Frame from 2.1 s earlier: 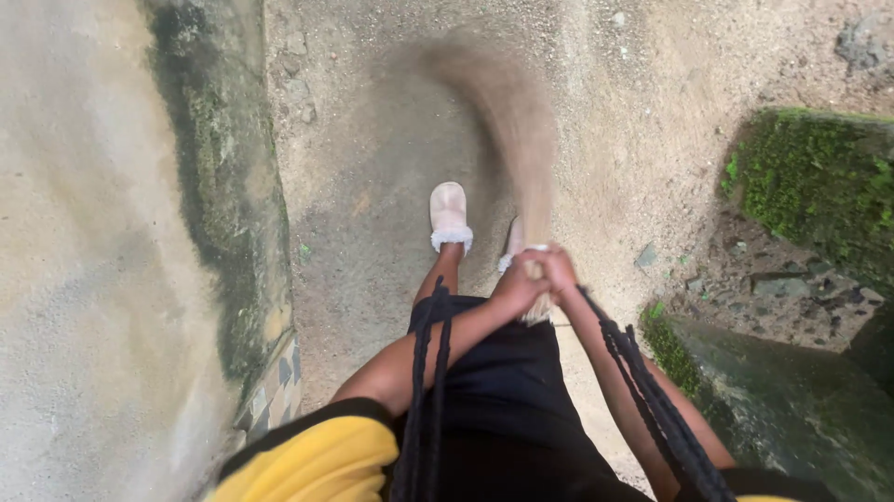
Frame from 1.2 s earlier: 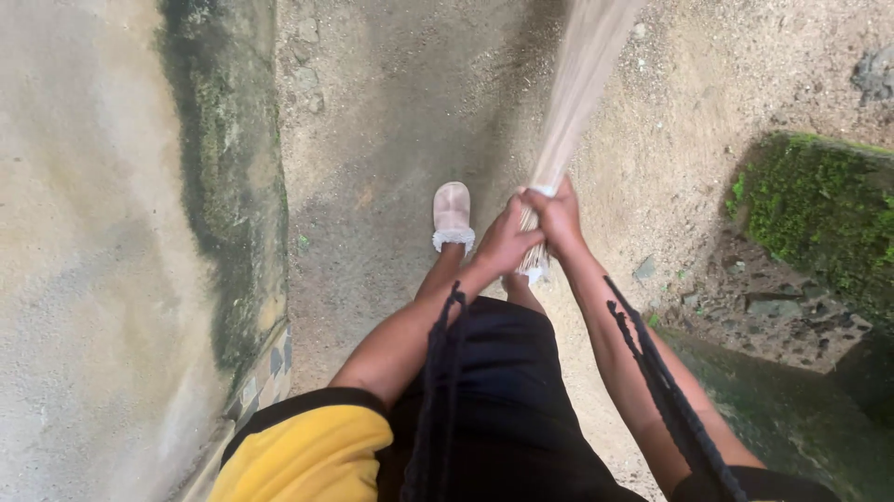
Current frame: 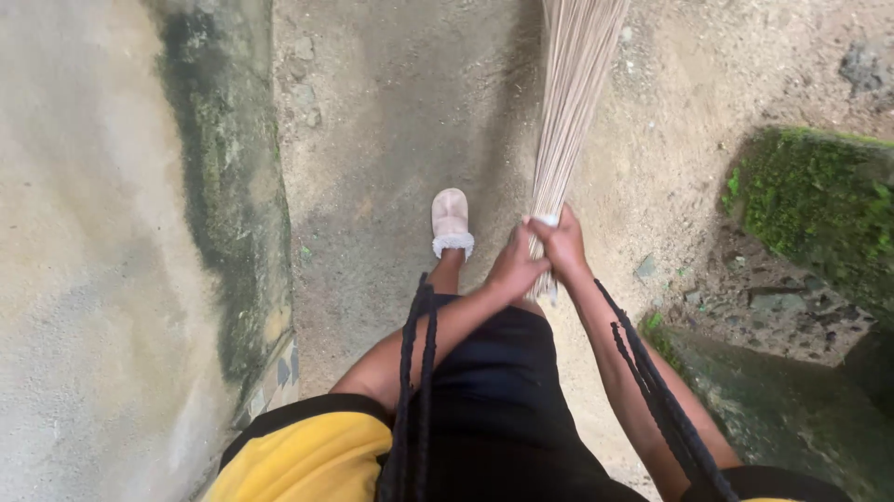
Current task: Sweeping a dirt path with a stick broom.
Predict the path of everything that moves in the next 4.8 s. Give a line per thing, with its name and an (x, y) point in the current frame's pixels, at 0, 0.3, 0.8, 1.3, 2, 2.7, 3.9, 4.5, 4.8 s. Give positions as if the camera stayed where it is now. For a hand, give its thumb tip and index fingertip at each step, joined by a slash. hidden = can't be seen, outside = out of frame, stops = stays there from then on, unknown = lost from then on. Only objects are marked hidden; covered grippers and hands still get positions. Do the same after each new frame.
stick broom: (570, 105) (548, 194) (711, 143) (839, 335) hidden hidden hidden hidden hidden
left hand: (551, 259)/(521, 216) (579, 331)/(556, 296) (631, 352)/(602, 290) outside/(648, 449) outside outside outside unknown
right hand: (532, 218)/(539, 203) (554, 304)/(552, 291) (611, 295)/(625, 273) (649, 414)/(630, 402) outside outside outside outside outside

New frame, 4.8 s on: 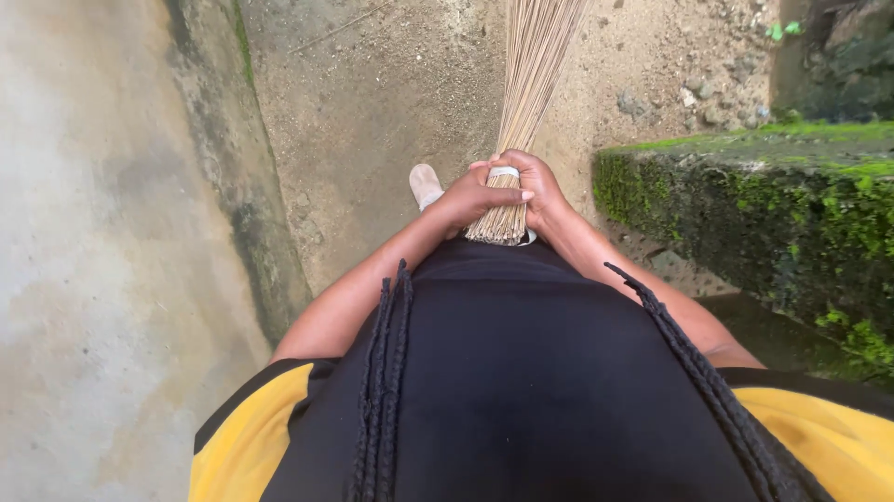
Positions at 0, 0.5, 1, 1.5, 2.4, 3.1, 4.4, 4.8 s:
stick broom: (531, 81) (554, 125) (497, 74) (504, 78) (560, 66) (514, 97) (464, 104) (388, 123)
left hand: (526, 196)/(522, 185) (519, 194)/(514, 179) (496, 166)/(490, 156) (504, 153)/(501, 151) (534, 126)/(530, 114) (496, 179)/(495, 176) (506, 166)/(481, 157) (472, 169)/(450, 165)
right hand: (500, 158)/(487, 161) (510, 167)/(500, 170) (478, 141)/(478, 142) (484, 136)/(486, 135) (524, 105)/(531, 101) (481, 156)/(488, 154) (479, 158)/(483, 155) (437, 172)/(434, 156)

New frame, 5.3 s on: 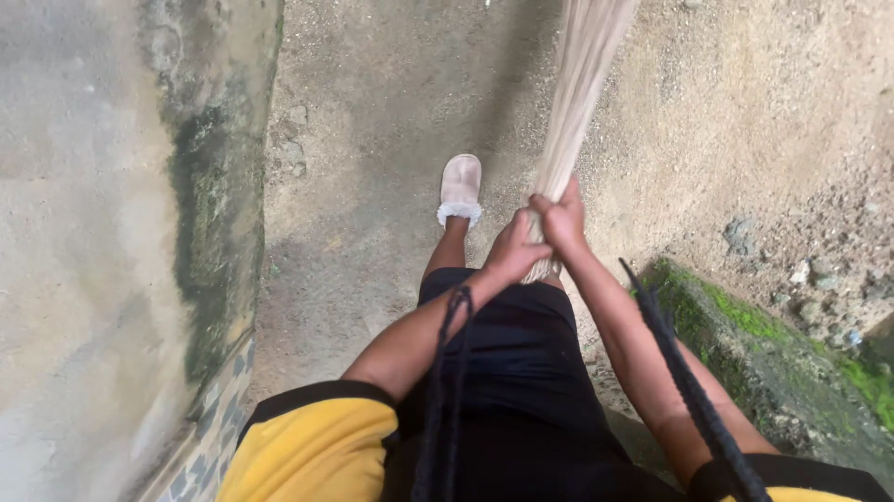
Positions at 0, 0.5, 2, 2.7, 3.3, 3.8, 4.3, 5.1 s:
stick broom: (576, 98) (512, 72) (506, 121) (590, 130) (673, 38) (695, 84) (586, 164) (691, 177)
left hand: (552, 250)/(530, 215) (505, 199)/(499, 177) (589, 254)/(551, 223) (618, 284)/(581, 243) (758, 86)/(745, 74) unknown
right hand: (534, 195)/(547, 176) (484, 150)/(495, 140) (547, 220)/(554, 185) (594, 239)/(607, 205) (722, 200)/(701, 197) (677, 146)/(659, 136) (593, 255)/(582, 243) (671, 267)/(668, 259)

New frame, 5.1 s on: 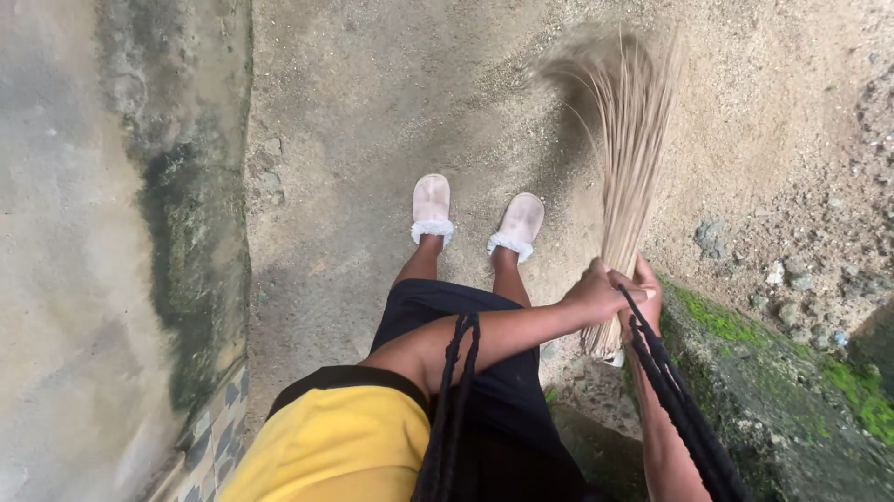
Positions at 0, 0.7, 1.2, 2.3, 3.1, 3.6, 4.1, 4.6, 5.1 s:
stick broom: (627, 188) (621, 155) (617, 114) (427, 18) outside outside outside (588, 24) (699, 69)
left hand: (639, 301)/(606, 283) (625, 287)/(575, 244) (598, 270)/(573, 201) (466, 156)/(453, 121) (433, 57)/(427, 16) outside (547, 102)/(520, 54) (585, 192)/(568, 135) (533, 199)/(551, 148)
right hand: (620, 278)/(619, 270) (584, 247)/(596, 220) (584, 210)/(592, 187) (437, 120)/(445, 107) outside outside (529, 45)/(531, 43) (577, 128)/(588, 109) (561, 134)/(572, 135)

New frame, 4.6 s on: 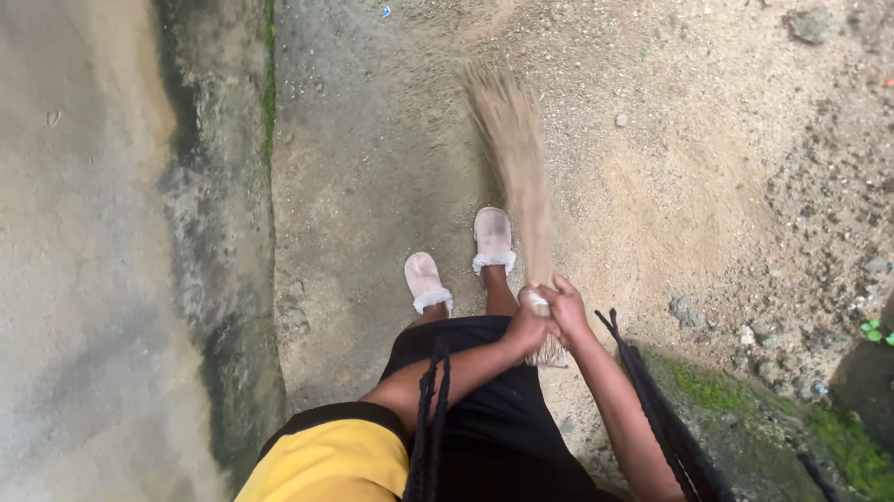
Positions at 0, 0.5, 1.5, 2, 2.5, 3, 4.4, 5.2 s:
stick broom: (529, 202) (616, 227) (546, 162) (621, 225) (698, 189) (659, 164) (529, 143) (523, 226)
left hand: (554, 322)/(532, 277) (514, 333)/(522, 288) (506, 279)/(505, 238) (529, 290)/(540, 256) (571, 267)/(590, 209) (573, 269)/(575, 209) (524, 259)/(512, 219) (511, 326)/(526, 307)
right hand: (536, 283)/(542, 261) (524, 290)/(534, 284) (501, 235)/(507, 231) (547, 245)/(545, 246) (602, 218)/(613, 218) (589, 217)/(600, 212) (508, 222)/(509, 220) (510, 317)/(512, 287)

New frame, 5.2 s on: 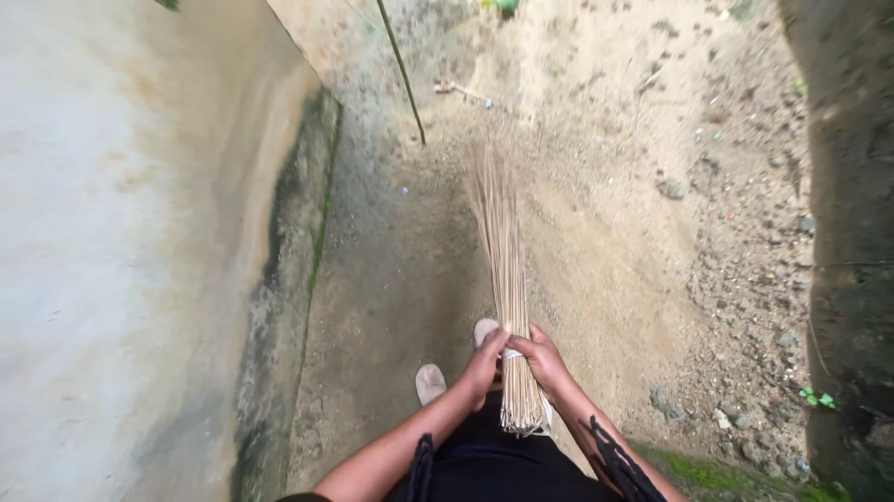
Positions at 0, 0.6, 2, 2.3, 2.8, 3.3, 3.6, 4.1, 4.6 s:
stick broom: (508, 279) (488, 330) (721, 316) (705, 277) (689, 174) (633, 83) (636, 79) (722, 61) (757, 79)
left hand: (509, 330)/(517, 331) (513, 349)/(527, 352) (726, 287)/(726, 289) (729, 274)/(733, 279) (706, 182)/(719, 195) (653, 116)/(679, 129) (643, 112)/(662, 126) (703, 83)/(721, 92) (772, 86)/(788, 94)
right hand: (508, 336)/(507, 323) (499, 456)/(522, 379) outside (754, 459)/(791, 432) (686, 320)/(737, 269) (617, 207)/(676, 146) (601, 182)/(653, 124) (844, 149)/(857, 83) outside/(853, 80)

